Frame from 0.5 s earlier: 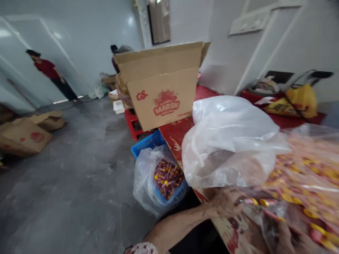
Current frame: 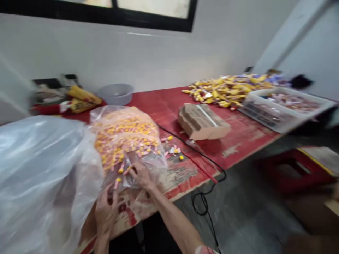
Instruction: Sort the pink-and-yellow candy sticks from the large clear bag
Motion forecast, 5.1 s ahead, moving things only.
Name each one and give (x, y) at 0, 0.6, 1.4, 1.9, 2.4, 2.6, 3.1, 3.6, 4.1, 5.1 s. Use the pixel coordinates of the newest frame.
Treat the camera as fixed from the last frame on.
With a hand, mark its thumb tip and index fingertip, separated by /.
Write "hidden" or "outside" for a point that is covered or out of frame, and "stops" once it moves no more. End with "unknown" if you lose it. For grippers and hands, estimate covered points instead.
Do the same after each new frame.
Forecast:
pink-and-yellow candy stick: (117, 183) (117, 184) (117, 185) (116, 185) (117, 185) (116, 186) (109, 190) (112, 191) (115, 193) (119, 203)
pink-and-yellow candy stick: (128, 170) (127, 170) (126, 170) (127, 170) (127, 170) (126, 171) (130, 167) (129, 172) (124, 180) (123, 182)
left hand: (114, 189)/(112, 184) (118, 189)/(115, 179) (118, 190)/(116, 178) (117, 191)/(116, 179) (117, 190)/(116, 181) (117, 190)/(116, 180) (99, 198)/(101, 193) (110, 192)/(110, 193) (113, 191)/(111, 191) (118, 196)/(120, 191)
right hand: (129, 169)/(127, 172) (128, 168)/(129, 169) (128, 168)/(129, 170) (127, 168)/(128, 170) (128, 168)/(128, 170) (128, 169)/(128, 170) (133, 167)/(132, 171) (130, 168)/(130, 174) (125, 176)/(124, 181) (125, 182)/(125, 183)

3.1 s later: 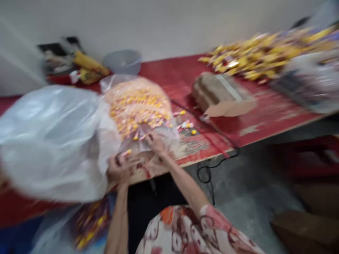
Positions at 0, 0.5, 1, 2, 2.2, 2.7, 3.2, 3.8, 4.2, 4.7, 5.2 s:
pink-and-yellow candy stick: (126, 153) (129, 155) (131, 156) (135, 164) (135, 163) (134, 161) (133, 159) hidden hidden hidden hidden
pink-and-yellow candy stick: (143, 137) (142, 141) (138, 147) (138, 149) (138, 148) (137, 151) (136, 153) (142, 146) (141, 147) stops
left hand: (119, 158)/(119, 155) (127, 155)/(127, 156) (129, 154)/(128, 154) (134, 159)/(135, 155) (130, 156)/(130, 153) (134, 156)/(132, 150) (131, 157)/(129, 155) (141, 154)/(143, 148) (141, 154)/(143, 149) (142, 155)/(144, 146) (140, 156)/(142, 151)
right hand: (146, 137)/(144, 141) (143, 137)/(143, 143) (139, 144)/(138, 148) (139, 149)/(139, 150) (140, 146)/(139, 149) (139, 149)/(140, 152) (137, 153)/(140, 153) (141, 150)/(142, 149) (141, 146)/(144, 148) stops

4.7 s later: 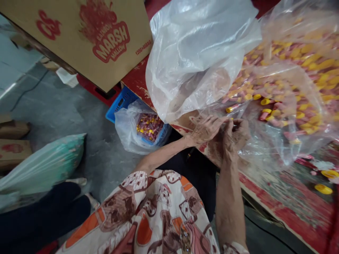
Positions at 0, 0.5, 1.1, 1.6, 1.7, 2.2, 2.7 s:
left hand: (217, 126)/(229, 120) (214, 124)/(221, 122) (216, 125)/(223, 127) (213, 126)/(219, 125) (211, 125)/(215, 124) (200, 121)/(204, 120) (212, 124)/(219, 124)
right hand: (231, 119)/(231, 123) (230, 119)/(231, 124) (230, 119)/(229, 123) (230, 119)/(228, 123) (231, 119)/(227, 122) stops

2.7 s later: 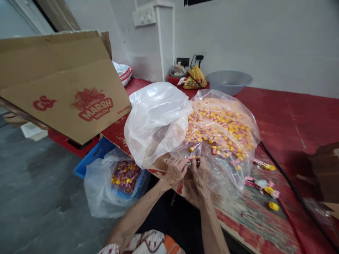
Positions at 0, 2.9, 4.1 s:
pink-and-yellow candy stick: (192, 158) hidden (196, 172)
right hand: (194, 157)/(192, 161) (199, 168)/(200, 171) (198, 172)/(195, 174)

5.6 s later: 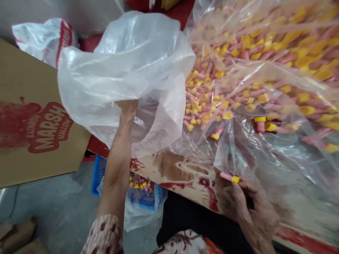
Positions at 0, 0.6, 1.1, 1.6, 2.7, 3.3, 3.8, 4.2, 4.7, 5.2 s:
pink-and-yellow candy stick: (230, 178) (229, 177) (230, 180) (230, 164) (221, 172) (204, 238) (202, 199) (198, 165) (210, 171) (205, 168)
right hand: (235, 186)/(233, 185) (234, 187)/(229, 182) (237, 188)/(228, 180) (239, 169)/(230, 164) (226, 178)/(220, 173) outside/(213, 223) (210, 212)/(207, 200) (232, 145)/(223, 143) unknown

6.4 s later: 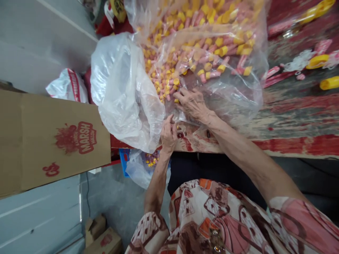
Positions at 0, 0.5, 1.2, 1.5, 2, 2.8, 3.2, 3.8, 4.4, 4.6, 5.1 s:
pink-and-yellow candy stick: (173, 126) (173, 126) (171, 127) (174, 126) (176, 126) (184, 133) (187, 135) (185, 134) (174, 131) (171, 130) (177, 132)
left hand: (176, 124)/(174, 115) (168, 126)/(160, 117) (173, 126)/(168, 118) (174, 123)/(174, 118) (172, 122)/(172, 117) (179, 128)/(175, 120) (188, 132)/(182, 125) (185, 135)/(183, 132) (177, 123)/(180, 121) (174, 124)/(173, 117) (176, 127)/(178, 122)
right hand: (177, 102)/(173, 99) (180, 100)/(176, 96) (193, 81)/(189, 86) (202, 77)/(196, 70) (198, 81)/(195, 79) (189, 84)/(187, 85) (189, 84)/(187, 86) (185, 86)/(183, 90) (196, 74)/(195, 80) (199, 71)/(197, 78) (196, 75)/(195, 83)

